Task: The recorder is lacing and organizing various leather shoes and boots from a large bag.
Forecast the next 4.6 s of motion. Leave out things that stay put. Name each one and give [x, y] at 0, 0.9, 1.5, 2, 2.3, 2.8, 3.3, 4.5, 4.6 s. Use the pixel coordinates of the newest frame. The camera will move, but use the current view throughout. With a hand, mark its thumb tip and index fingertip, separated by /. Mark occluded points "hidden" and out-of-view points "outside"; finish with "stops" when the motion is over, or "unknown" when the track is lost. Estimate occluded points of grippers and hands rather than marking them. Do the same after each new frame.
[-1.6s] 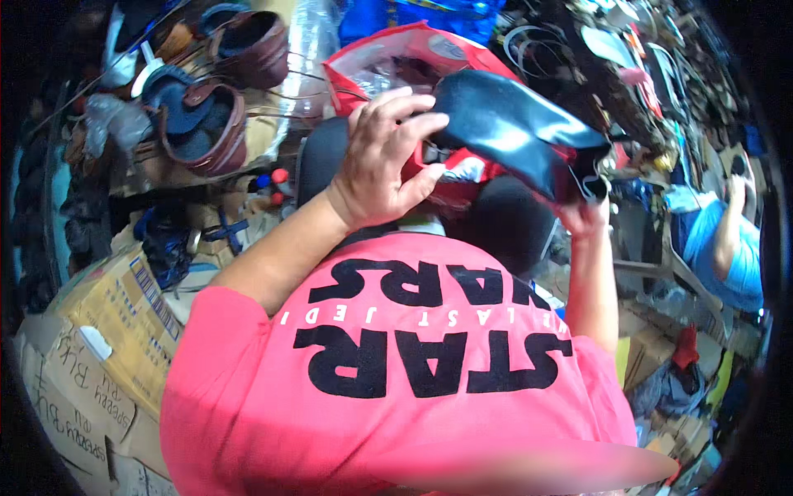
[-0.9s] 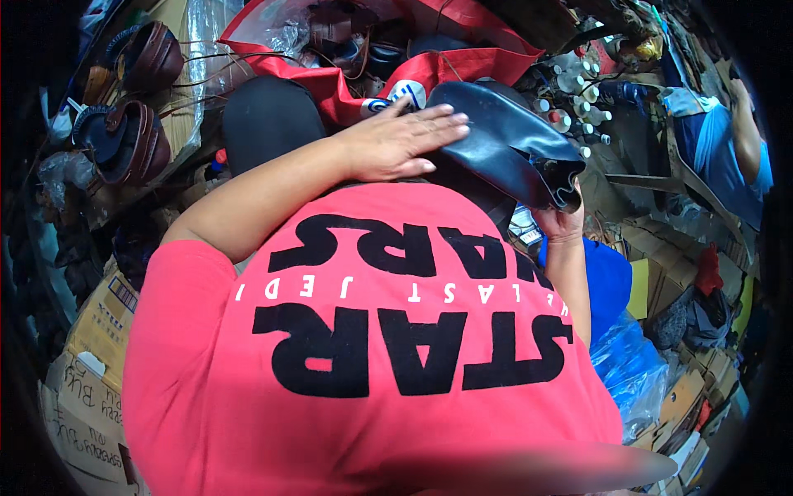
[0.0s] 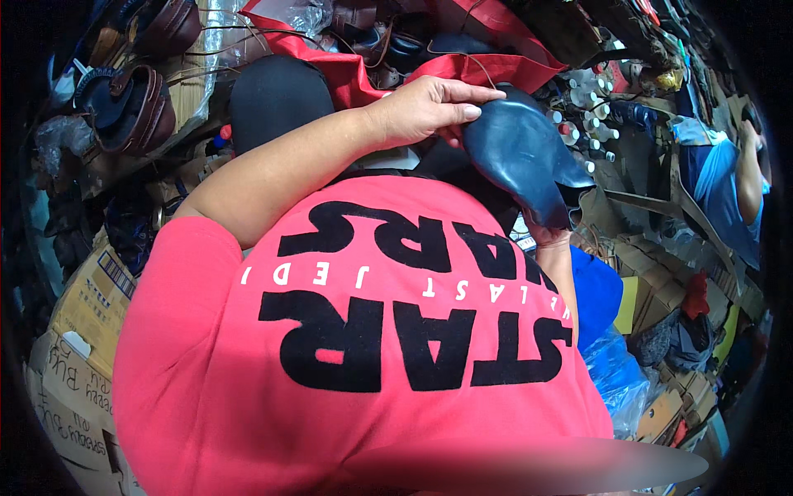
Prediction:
brown and navy leather shoe upper: [523, 155] [511, 162] [507, 163] [538, 174] [568, 150] [545, 161] [544, 153] [542, 142] [539, 140]
brown and navy leather shoe upper: hidden hidden hidden hidden hidden [358, 18] [358, 18] outside outside
large red shopping bag: [396, 47] [396, 47] [396, 47] [396, 47] [396, 47] [405, 49] [393, 42] [133, 128] [133, 128]
left hand: [481, 117]/[500, 99] [479, 127]/[488, 93] [446, 162]/[471, 114] [484, 129]/[479, 118] outside/[419, 1] [507, 138]/[498, 98] [509, 110]/[506, 86] outside outside
right hand: [551, 190]/[531, 171] [573, 180]/[551, 162] [580, 175]/[561, 154] [623, 192]/[609, 168] [594, 227]/[605, 216] [513, 228]/[533, 215] [514, 222]/[532, 210] [508, 211]/[527, 195] [507, 208]/[526, 196]

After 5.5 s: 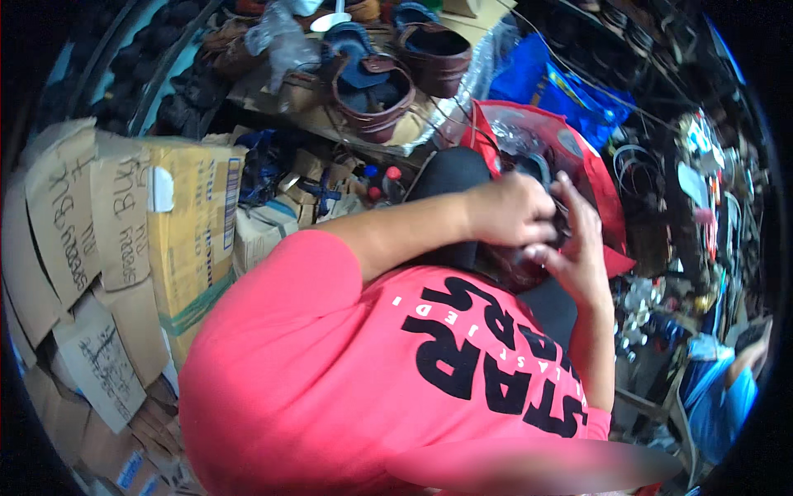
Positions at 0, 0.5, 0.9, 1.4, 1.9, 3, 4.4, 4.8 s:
brown and navy leather shoe upper: [530, 205] [588, 191] [601, 201] [609, 202] [581, 154] [505, 171] [398, 62] [399, 58]
brown and navy leather shoe upper: [367, 87] [368, 76] [312, 31] [331, 50] [487, 168] [476, 197] [378, 58] [394, 55]
large red shopping bag: [551, 174] [551, 174] [551, 174] [551, 174] [551, 174] [551, 174] [551, 174] [563, 206]
left hand: [550, 232]/[538, 218] [410, 120]/[401, 97] [230, 55]/[248, 26] [235, 66]/[258, 31] [468, 226]/[471, 212] [457, 236]/[479, 179] [382, 74]/[370, 30] [514, 209]/[535, 194]
right hand: [529, 252]/[566, 180] [638, 232]/[624, 200] [654, 242]/[640, 213] [656, 244]/[643, 214] [579, 188]/[575, 166] [482, 249]/[486, 221] [579, 238]/[579, 230] [565, 229]/[576, 208]

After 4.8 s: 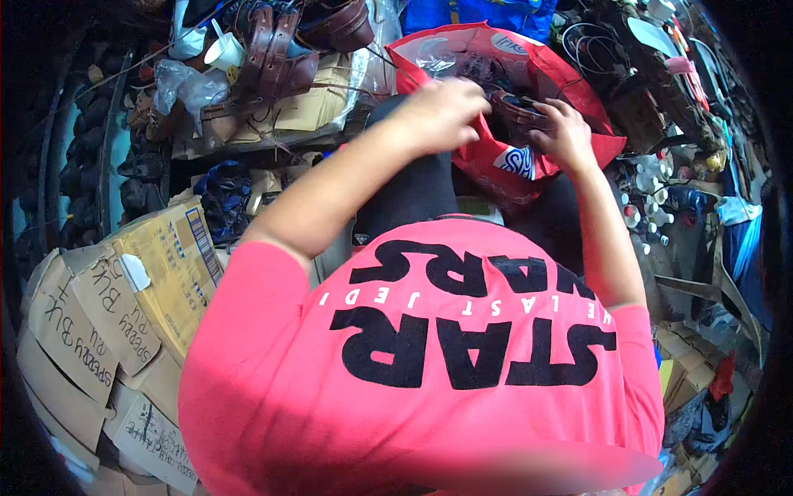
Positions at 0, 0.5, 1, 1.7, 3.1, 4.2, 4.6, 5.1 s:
brown and navy leather shoe upper: [518, 114] [547, 97] [540, 111] [532, 115] [535, 108] stops
brown and navy leather shoe upper: [285, 52] [285, 52] [285, 52] [285, 52] [271, 45] [242, 13] [413, 105] [428, 142]
brown and navy leather shoe upper: hidden hidden [438, 115] [469, 91] [454, 114] [480, 86] [538, 68] [463, 88]
left hand: [469, 133]/[484, 108] [480, 185]/[468, 180] [433, 101]/[422, 97] [457, 46]/[462, 60] [269, 54]/[261, 49] [236, 3]/outside [433, 177]/[435, 165] [430, 187]/[399, 120]
right hand: [537, 132]/[539, 105] [555, 112]/[563, 104] [541, 135]/[546, 121] [543, 115]/[548, 106] [453, 160]/[448, 141] [480, 126]/[473, 106] [520, 112]/[519, 88] [469, 139]/[465, 120]

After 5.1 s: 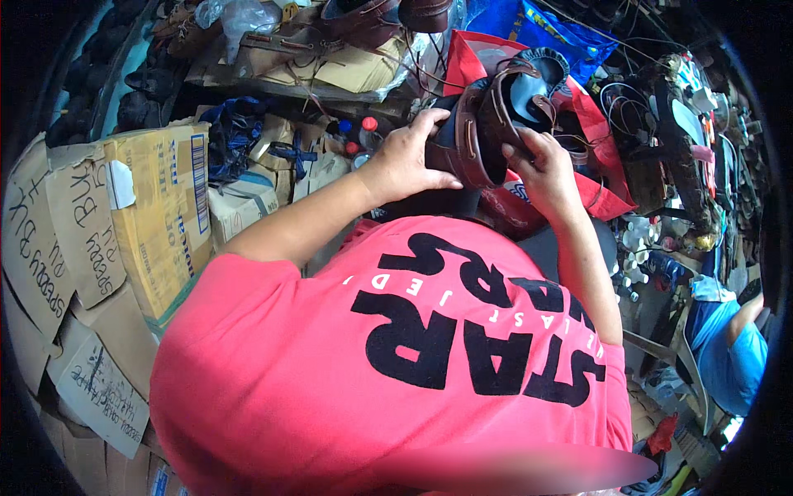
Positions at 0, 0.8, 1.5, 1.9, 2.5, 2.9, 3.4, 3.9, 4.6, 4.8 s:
brown and navy leather shoe upper: [468, 143] [464, 139] [464, 151] [457, 150] [453, 140] [457, 141] [441, 133] [459, 137] [454, 157] [459, 156]
brown and navy leather shoe upper: [518, 105] [496, 118] [483, 120] [475, 116] [452, 108] [458, 109] [437, 110] [466, 118] [463, 126] [468, 129]
left hand: [456, 186]/[446, 112] [477, 72]/[475, 84] [442, 59]/[447, 75] [319, 35]/[316, 49] [448, 203]/[435, 176] [439, 214]/[424, 189] [452, 204]/[434, 185] [484, 222]/[463, 204] [430, 63]/[455, 68] [464, 44]/[482, 48]
right hand: [508, 153]/[509, 135] [467, 208]/[484, 183] [464, 217]/[479, 195] [460, 215]/[477, 191] [502, 151]/[502, 140] [482, 118]/[477, 115] [521, 114]/[502, 135] [546, 96]/[532, 91] [517, 80]/[503, 71] [517, 83]/[512, 70]

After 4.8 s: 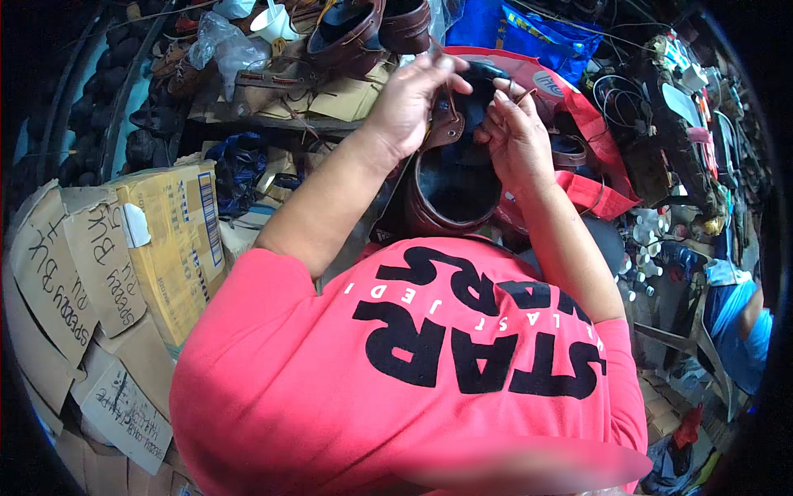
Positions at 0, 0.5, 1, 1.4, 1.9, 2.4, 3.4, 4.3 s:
brown and navy leather shoe upper: [452, 174] [456, 195] [480, 190] [458, 184] [456, 174] [440, 163] [454, 168] [471, 167]
brown and navy leather shoe upper: [458, 146] [469, 151] [485, 149] [465, 149] [460, 143] [439, 134] [459, 133] [479, 135]
left hand: [444, 63]/[462, 64] [528, 167]/[546, 148] [457, 196]/[451, 163] [488, 97]/[500, 94] [449, 76]/[458, 71] [345, 75]/[324, 84] [452, 129]/[430, 96] [517, 60]/[516, 37]
right hand: [501, 95]/[495, 82] [469, 130]/[458, 99] [480, 126]/[471, 119] [498, 124]/[489, 112] [498, 117]/[493, 107] [565, 173]/[561, 187] [547, 117]/[529, 118] [498, 88]/[477, 96]

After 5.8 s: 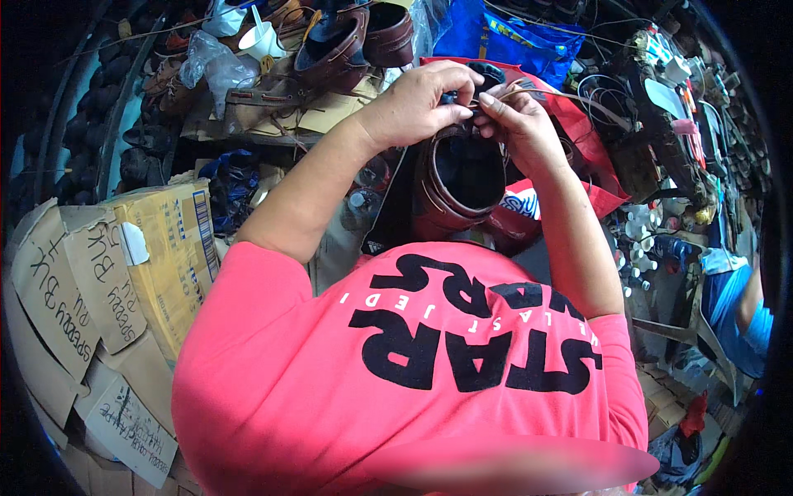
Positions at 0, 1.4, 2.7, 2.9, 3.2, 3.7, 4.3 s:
brown and navy leather shoe upper: [458, 180] [449, 178] [469, 163] [579, 197] [637, 303] [545, 324] [536, 333]
brown and navy leather shoe upper: [466, 149] [453, 147] [480, 135] [600, 191] [652, 294] [556, 314] [548, 326]
left hand: [468, 112]/[465, 96] [467, 86]/[466, 110] [473, 159]/[451, 79] [493, 294]/[553, 264] outside/[516, 494] [559, 494]/[559, 479] outside/[592, 477]
right hand: [487, 93]/[480, 101] [459, 127]/[467, 102] [490, 178]/[489, 138] [607, 226]/[610, 185] [632, 327]/[644, 312] [538, 332]/[543, 328] [555, 325]/[554, 330]

